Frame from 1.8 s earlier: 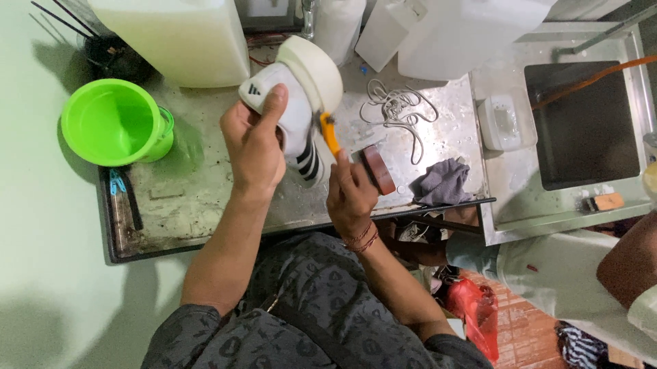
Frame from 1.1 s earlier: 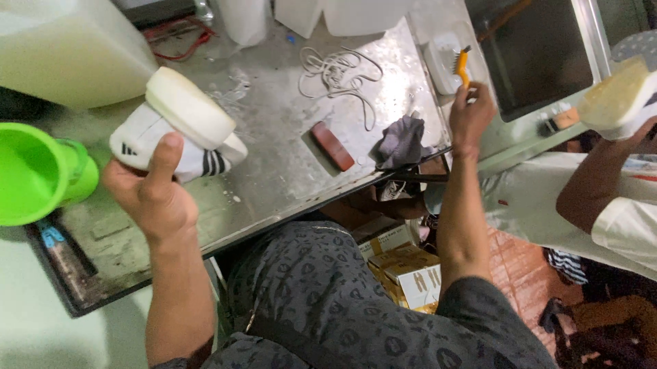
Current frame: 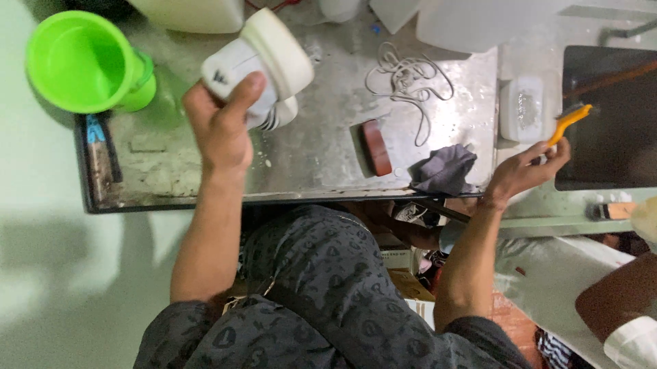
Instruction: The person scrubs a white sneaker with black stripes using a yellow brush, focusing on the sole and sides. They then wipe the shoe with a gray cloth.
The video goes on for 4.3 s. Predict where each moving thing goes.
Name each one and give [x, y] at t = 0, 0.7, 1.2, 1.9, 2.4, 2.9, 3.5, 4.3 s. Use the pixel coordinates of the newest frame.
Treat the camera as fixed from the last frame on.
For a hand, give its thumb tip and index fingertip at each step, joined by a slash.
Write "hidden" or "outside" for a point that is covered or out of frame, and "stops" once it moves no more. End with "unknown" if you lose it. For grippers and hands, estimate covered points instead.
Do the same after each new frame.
white sneaker with black stripes: [262, 70] [268, 66] [251, 71] [235, 72] [263, 84] [256, 86] [297, 107] [282, 81]
yellow scrub brush: [568, 123] [372, 131] [380, 115] [375, 153] [351, 131] [358, 152] [371, 141] [319, 108]
left hand: [258, 78]/[251, 78] [346, 124]/[322, 136] [338, 142]/[320, 151] [313, 177]/[306, 182] [300, 188]/[296, 195] [299, 185]/[288, 196] [333, 152]/[305, 170] [284, 82]/[279, 78]
right hand: [549, 145]/[558, 135] [379, 166]/[379, 149] [387, 158]/[389, 137] [394, 181]/[388, 163] [381, 159]/[366, 140] [387, 176]/[369, 162] [381, 175]/[376, 157] [322, 150]/[322, 130]

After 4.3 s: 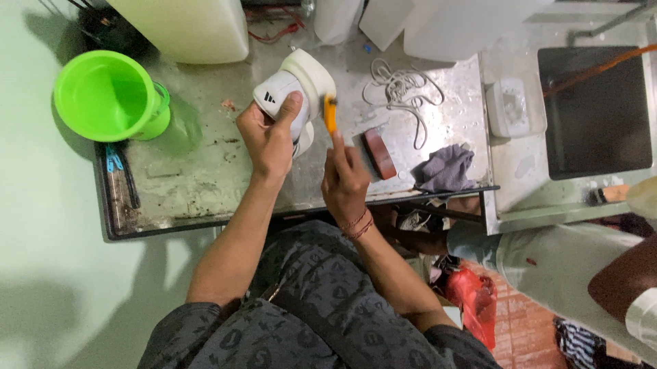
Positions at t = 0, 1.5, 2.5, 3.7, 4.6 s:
white sneaker with black stripes: [298, 92] [276, 87] [280, 97] [317, 107] [279, 112]
yellow scrub brush: [331, 115] [311, 94] [315, 87] [373, 97] [308, 103]
left hand: [300, 92]/[295, 89] [273, 79]/[270, 78] [284, 95]/[281, 94] [337, 129]/[326, 138] [262, 82]/[265, 86]
right hand: [335, 155]/[335, 134] [324, 128]/[319, 110] [341, 129]/[323, 103] [400, 132]/[381, 113] [321, 134]/[314, 116]

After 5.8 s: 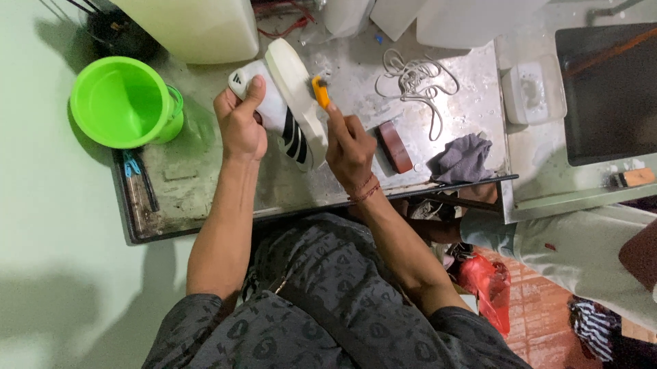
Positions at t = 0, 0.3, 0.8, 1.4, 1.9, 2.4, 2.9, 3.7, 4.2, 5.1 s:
white sneaker with black stripes: [287, 105] [287, 103] [283, 103] [283, 103] [280, 101] [283, 103] [281, 103] [285, 103] [324, 85] [328, 83]
yellow scrub brush: [321, 94] [324, 102] [324, 118] [320, 122] [330, 124] [321, 121] [314, 107] [323, 115] [378, 115] [394, 109]
left hand: [260, 76]/[262, 79] [261, 74]/[262, 76] [254, 76]/[255, 74] [256, 78]/[256, 75] [251, 71]/[251, 74] [265, 80]/[259, 80] [265, 81]/[259, 78] [268, 84]/[261, 82] [331, 105]/[325, 91] [348, 144]/[333, 143]
right hand: [337, 128]/[330, 111] [338, 127]/[332, 111] [338, 139]/[330, 126] [337, 142]/[327, 129] [342, 146]/[337, 129] [333, 140]/[330, 121] [327, 129]/[326, 109] [335, 133]/[332, 117] [388, 145]/[389, 121] [410, 138]/[401, 123]

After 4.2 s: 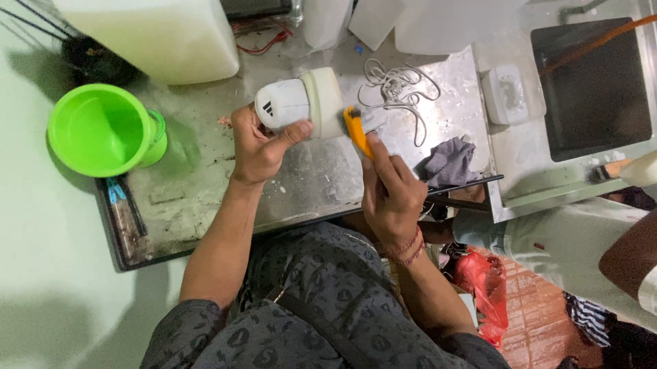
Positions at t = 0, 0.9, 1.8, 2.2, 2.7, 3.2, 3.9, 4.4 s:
white sneaker with black stripes: [303, 105] [307, 101] [310, 107] [311, 125] [262, 123] [255, 111] [288, 147] [282, 148]
yellow scrub brush: [357, 132] [372, 126] [384, 125] [367, 142] [301, 145] [291, 137] [318, 120] [317, 161]
left hand: [310, 123]/[304, 110] [330, 160]/[315, 160] [341, 152]/[320, 154] [318, 129]/[309, 127] [243, 93]/[240, 94] [269, 122]/[254, 120] [288, 127]/[280, 118] [281, 125]/[273, 121]
right hand: [369, 160]/[368, 138] [390, 154]/[381, 138] [399, 156]/[394, 137] [375, 171]/[376, 150] [315, 164]/[309, 149] [307, 154]/[300, 139] [339, 147]/[329, 131] [338, 180]/[326, 168]

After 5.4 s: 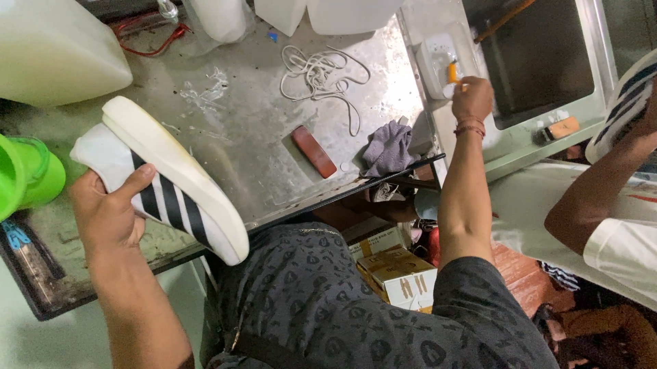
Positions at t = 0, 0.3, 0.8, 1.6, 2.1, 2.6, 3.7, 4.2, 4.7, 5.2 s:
white sneaker with black stripes: [169, 179] [175, 158] [176, 140] [187, 162] [194, 171] [183, 169] [159, 168] [184, 176] [161, 149] [165, 156]
yellow scrub brush: [453, 74] [454, 71] [228, 155] [218, 162] [200, 138] [194, 135] [177, 157] [170, 106] [168, 141] [148, 109]
left hand: [152, 169]/[133, 151] [161, 148]/[144, 140] [178, 136]/[172, 144] [179, 146]/[167, 132] [186, 152]/[177, 140] [174, 152]/[163, 138] [148, 153]/[135, 136] [176, 163]/[167, 144] [152, 137]/[143, 139] [158, 138]/[151, 142]
right hand: [459, 85]/[462, 78] [453, 91]/[453, 86] [254, 171]/[241, 163] [242, 176]/[231, 173] [229, 150]/[211, 144] [225, 156]/[209, 145] [209, 173]/[190, 164] [200, 132]/[186, 118] [196, 167]/[182, 156] [178, 137]/[160, 121]

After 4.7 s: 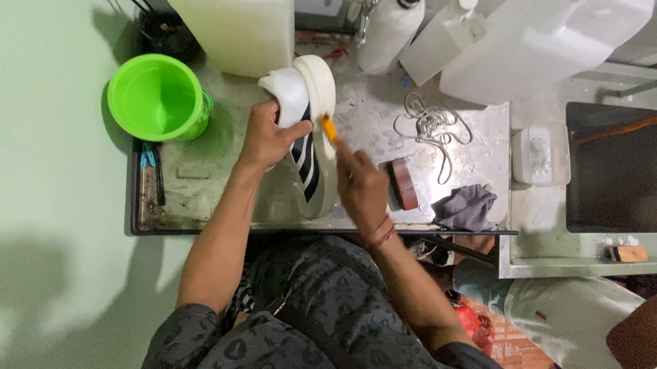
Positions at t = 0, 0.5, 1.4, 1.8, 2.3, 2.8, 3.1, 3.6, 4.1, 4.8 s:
white sneaker with black stripes: [308, 133] [313, 140] [301, 149] [297, 150] [307, 155] [304, 145] [306, 127] [320, 127] [302, 121] [296, 139]
yellow scrub brush: [330, 129] [330, 100] [328, 152] [328, 159] [333, 131] [332, 129] [331, 146] [336, 144] [324, 148] [554, 168]
left hand: [307, 121]/[300, 120] [315, 124]/[309, 125] [303, 128]/[299, 113] [300, 130]/[296, 113] [304, 135]/[301, 120] [306, 135]/[303, 120] [303, 120]/[297, 110] [320, 128]/[314, 125] [306, 123]/[298, 115] [294, 141]/[286, 131]
right hand: [339, 156]/[334, 144] [338, 129]/[333, 112] [344, 174]/[334, 160] [346, 180]/[335, 168] [350, 154]/[342, 144] [346, 153]/[339, 143] [342, 171]/[337, 158] [347, 168]/[341, 154] [335, 174]/[329, 157] [553, 183]/[559, 182]

